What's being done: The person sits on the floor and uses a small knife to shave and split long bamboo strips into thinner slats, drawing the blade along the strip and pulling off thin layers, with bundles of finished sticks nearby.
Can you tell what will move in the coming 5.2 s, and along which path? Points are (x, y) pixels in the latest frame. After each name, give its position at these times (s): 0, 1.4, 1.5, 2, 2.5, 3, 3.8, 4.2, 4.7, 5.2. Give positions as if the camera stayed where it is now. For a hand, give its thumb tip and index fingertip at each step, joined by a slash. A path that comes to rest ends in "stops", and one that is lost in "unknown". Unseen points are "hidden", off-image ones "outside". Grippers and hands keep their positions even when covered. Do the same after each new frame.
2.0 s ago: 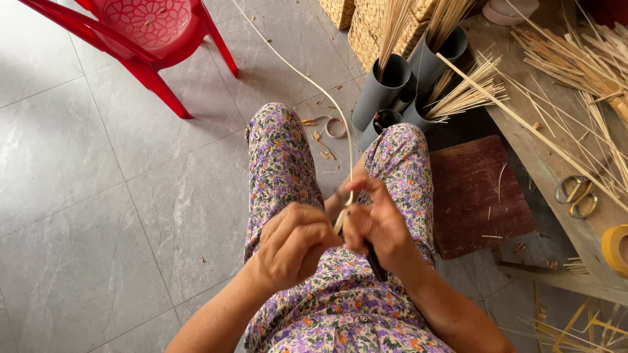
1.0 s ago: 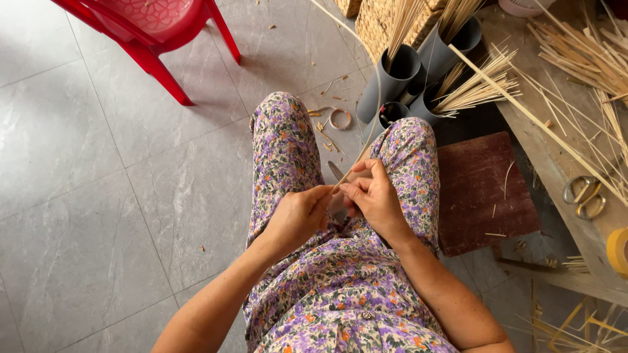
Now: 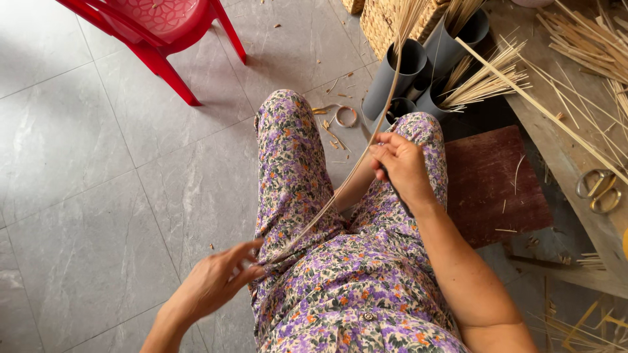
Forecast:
small black-handled knife: (371, 141) (336, 160) (334, 170) (360, 146) (368, 141) (347, 160) (408, 130) (382, 147) (424, 125) (428, 127)
long bamboo strip: (383, 118) (348, 128) (343, 133) (359, 141) (364, 137) (352, 150) (362, 154) (364, 153) (357, 159) (348, 171)
left hand: (257, 267)/(261, 240) (297, 231)/(295, 196) (316, 205)/(316, 179) (299, 215)/(304, 205) (262, 254)/(264, 227) (329, 181)/(339, 167) (271, 224)/(280, 205) (352, 174)/(359, 151) (320, 187)/(329, 176) (324, 200)/(328, 178)
right hand: (372, 148)/(368, 141) (342, 169)/(336, 159) (334, 175)/(330, 164) (363, 151)/(359, 141) (368, 147)/(366, 136) (351, 170)/(349, 157) (405, 135)/(405, 124) (381, 152)/(378, 141) (421, 132)/(420, 122) (424, 134)/(423, 125)

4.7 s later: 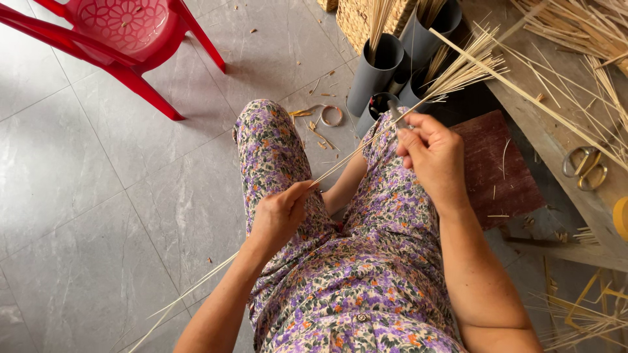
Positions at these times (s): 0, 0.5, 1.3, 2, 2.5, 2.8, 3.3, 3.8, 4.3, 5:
small black-handled knife: (401, 125) (405, 126) (433, 120) (459, 149) (549, 149) (439, 205) (384, 181) (546, 186) (495, 198) (432, 212)
long bamboo strip: (339, 165) (330, 178) (331, 180) (325, 190) (307, 188) (319, 184) (340, 187) (335, 195) (321, 184) (340, 196)
thin bamboo slat: hidden hidden hidden hidden hidden hidden hidden (447, 162) (466, 163) (481, 158)
left hand: (304, 196)/(313, 184) (310, 210)/(312, 186) (316, 195)/(323, 182) (304, 204)/(314, 191) (298, 201)/(309, 189) (320, 191)/(334, 186) (340, 193)/(348, 184) (328, 207)/(335, 204) (317, 193)/(325, 198) (332, 202)/(334, 208)
right hand: (399, 132)/(397, 121) (402, 134)/(400, 125) (431, 125)/(428, 116) (452, 124)/(449, 114) (560, 109)/(557, 100) (443, 146)/(433, 145) (363, 172)/(357, 167) (598, 131)/(591, 135) unknown

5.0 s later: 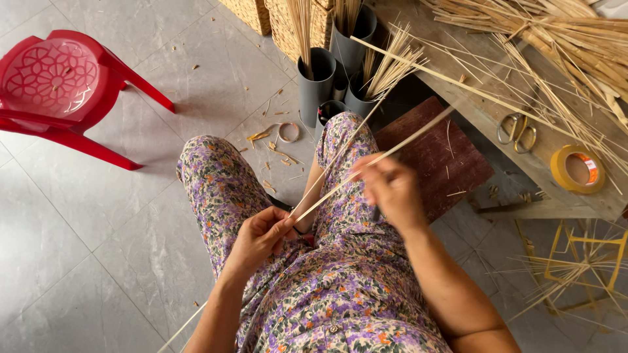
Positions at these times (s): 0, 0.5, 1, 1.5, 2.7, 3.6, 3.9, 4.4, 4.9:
small black-handled knife: (378, 208) (572, 188) (481, 182) (576, 176) hidden (526, 192) (393, 198) (508, 175) (545, 185)
long bamboo strip: (294, 211) (266, 216) (268, 208) (218, 209) (279, 197) (269, 207) (329, 195) (312, 184) (338, 155)
thin bamboo slat: (392, 151) (420, 198) (418, 163) (501, 133) (411, 150) stops
left hand: (287, 219)/(291, 225) (265, 222)/(268, 226) (273, 215)/(277, 219) (235, 211)/(246, 212) (279, 203)/(285, 197) (229, 223)/(233, 216) (300, 212)/(305, 201) (187, 236)/(191, 228) (177, 245)/(182, 244)
right hand: (369, 168)/(361, 171) (616, 146)/(596, 143) (506, 137)/(495, 148) (582, 142)/(578, 150) (429, 179)/(420, 178) (553, 146)/(536, 144) (382, 171)/(369, 172) (535, 128)/(522, 138) (571, 154)/(554, 154)

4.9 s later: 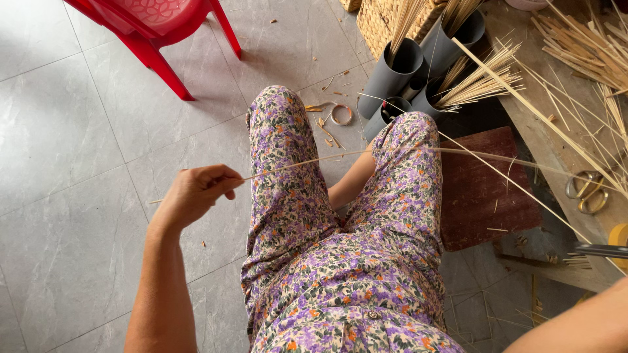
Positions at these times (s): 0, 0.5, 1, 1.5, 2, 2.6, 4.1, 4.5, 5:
small black-handled knife: (606, 251) (395, 202) (426, 188) (399, 204) (390, 219) (389, 218) (386, 219) (388, 219) (395, 217)
long bamboo strip: (412, 149) (440, 151) (418, 157) (442, 162) (463, 180) (481, 180) (485, 175) (487, 172) (489, 157)
left hand: (235, 181)/(238, 181) (330, 188)/(334, 187) (291, 183)/(291, 178) (311, 184)/(309, 178) (347, 180)/(340, 171) (374, 187)/(368, 179) (374, 185)/(375, 174) (377, 186)/(379, 173) (379, 184)/(381, 176)
right hand: outside (388, 174)/(375, 170) (429, 153)/(415, 158) (392, 168)/(379, 179) (394, 211)/(368, 201) (396, 206)/(377, 174) (394, 211)/(380, 177) (395, 210)/(385, 179) (405, 207)/(392, 178)

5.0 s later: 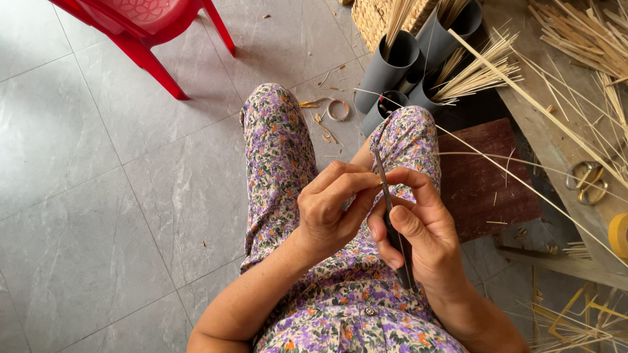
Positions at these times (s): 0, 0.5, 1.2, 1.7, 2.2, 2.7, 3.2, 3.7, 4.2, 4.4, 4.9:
small black-handled knife: (391, 218) (387, 212) (373, 222) (365, 206) (411, 176) (421, 183) (390, 187) (405, 186) (415, 181) (382, 191) (396, 181)
long bamboo strip: (486, 155) (487, 150) (481, 162) (458, 150) (426, 155) (433, 153) (440, 145) (449, 145) (433, 158) (428, 157) (412, 155)
left hand: (374, 184)/(376, 176) (372, 188)/(364, 177) (352, 183)/(346, 182) (352, 195)/(348, 189) (289, 226)/(282, 225) (165, 206)/(151, 191) (361, 197)/(367, 181) (289, 223)/(296, 236) (254, 230)/(267, 213) (325, 205)/(338, 197) (328, 211)/(330, 231)
right hand: (401, 208)/(387, 178) (395, 208)/(383, 178) (375, 209)/(364, 183) (366, 219)/(378, 192) (407, 183)/(410, 165) (420, 178)/(425, 152) (385, 193)/(391, 167) (404, 185)/(405, 161) (413, 183)/(413, 165) (380, 198)/(381, 178) (393, 183)/(390, 162)

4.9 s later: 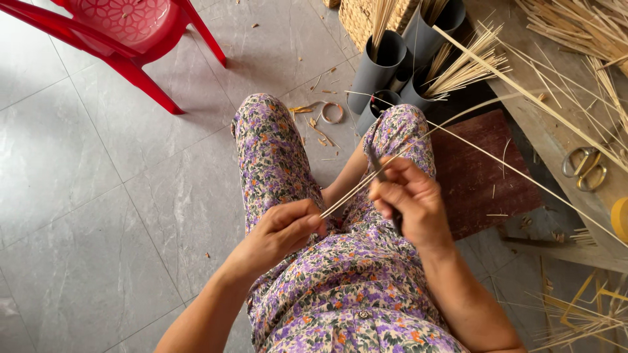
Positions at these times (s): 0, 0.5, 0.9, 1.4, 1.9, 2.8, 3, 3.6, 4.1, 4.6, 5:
small black-handled knife: (384, 184) (404, 178) (366, 192) (402, 176) (360, 193) (398, 177) (372, 188) (383, 182) (379, 183) (398, 171) (403, 171)
long bamboo strip: (397, 157) (392, 168) (379, 170) (379, 173) (356, 185) (360, 187) (345, 197) (344, 202) (342, 202) (344, 197) (338, 205)
left hand: (318, 219)/(321, 239) (267, 235)/(279, 242) (349, 190)/(357, 207) (283, 233)/(287, 250) (332, 208)/(345, 221) (281, 241)/(289, 258) (311, 216)/(324, 230) (307, 226)/(310, 245) (313, 223)/(325, 238) (310, 221)/(316, 238) (300, 228)/(311, 236)
right hand: (381, 186)/(377, 165) (401, 177)/(400, 159) (365, 198)/(362, 185) (401, 174)/(398, 157) (361, 200)/(357, 185) (397, 175)/(394, 159) (370, 192)/(365, 177) (383, 182)/(377, 165) (377, 183)/(372, 169) (397, 166)/(393, 149) (400, 169)/(398, 153)

